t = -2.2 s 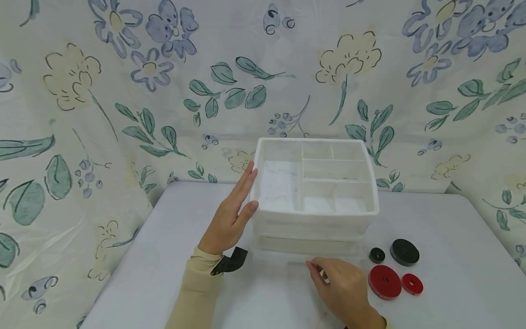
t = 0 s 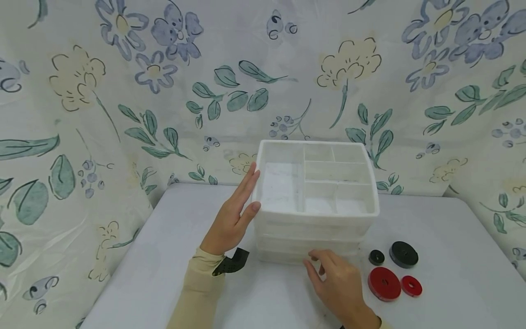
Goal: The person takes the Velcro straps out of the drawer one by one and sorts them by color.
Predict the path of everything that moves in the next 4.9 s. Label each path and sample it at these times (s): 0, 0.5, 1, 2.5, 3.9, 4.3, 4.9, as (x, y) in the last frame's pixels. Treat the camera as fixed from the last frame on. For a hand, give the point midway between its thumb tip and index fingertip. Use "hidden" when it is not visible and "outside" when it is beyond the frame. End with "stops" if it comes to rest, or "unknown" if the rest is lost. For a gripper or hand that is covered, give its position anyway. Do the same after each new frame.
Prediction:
clear plastic drawer: (305, 259) (305, 259) (305, 259) (306, 259) (306, 269) (305, 275) (305, 277)
right hand: (293, 259) (293, 265) (288, 271) (284, 261) (287, 281) (286, 291) (283, 298)

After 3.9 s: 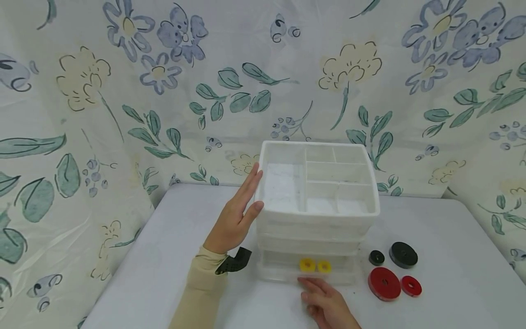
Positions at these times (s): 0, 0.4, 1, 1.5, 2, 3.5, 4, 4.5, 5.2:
right hand: (289, 281) (287, 291) (285, 298) (280, 303) (282, 303) (304, 268) (309, 266) (307, 271) (309, 276)

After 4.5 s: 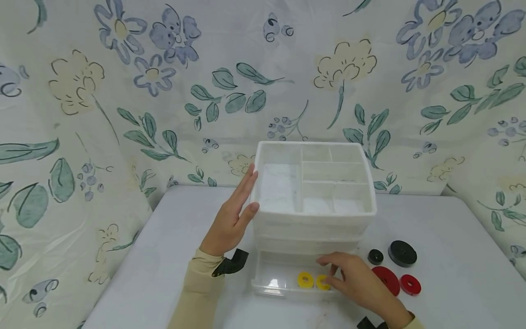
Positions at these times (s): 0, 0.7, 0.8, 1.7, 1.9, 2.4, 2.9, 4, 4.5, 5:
yellow Velcro strap roll: (323, 282) (323, 282) (323, 282) (324, 282) (324, 282) (321, 278) (323, 274) (346, 279) (360, 281) (373, 289)
right hand: (305, 271) (307, 277) (308, 277) (306, 281) (307, 282) (305, 279) (307, 275) (329, 281) (343, 283) (355, 290)

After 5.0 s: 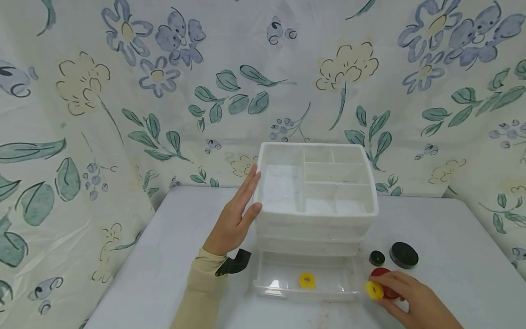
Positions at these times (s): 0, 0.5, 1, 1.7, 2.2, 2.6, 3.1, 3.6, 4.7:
yellow Velcro strap roll: (375, 290) (383, 302) (388, 308) (391, 316) (390, 318) (390, 320) (390, 320) (390, 320) hidden
right hand: (357, 291) (365, 302) (369, 309) (374, 323) unknown

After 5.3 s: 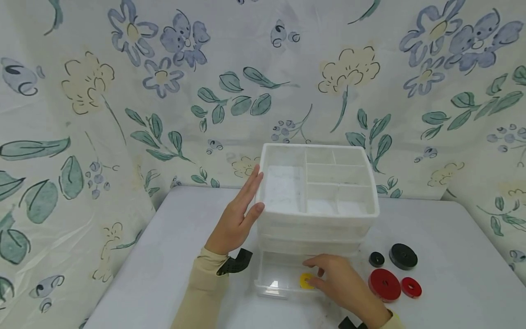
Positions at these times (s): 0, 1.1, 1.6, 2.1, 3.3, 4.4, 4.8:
yellow Velcro strap roll: (307, 281) (307, 281) (308, 279) (308, 279) (319, 275) (346, 280) (360, 284)
right hand: (291, 274) (294, 280) (293, 277) (294, 278) (305, 278) (330, 283) (344, 288)

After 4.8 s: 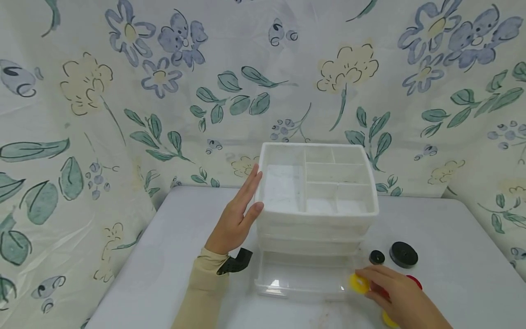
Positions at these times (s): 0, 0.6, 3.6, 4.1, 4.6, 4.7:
yellow Velcro strap roll: (359, 282) (388, 295) (416, 316) (416, 316) hidden hidden
right hand: (344, 287) (372, 298) unknown

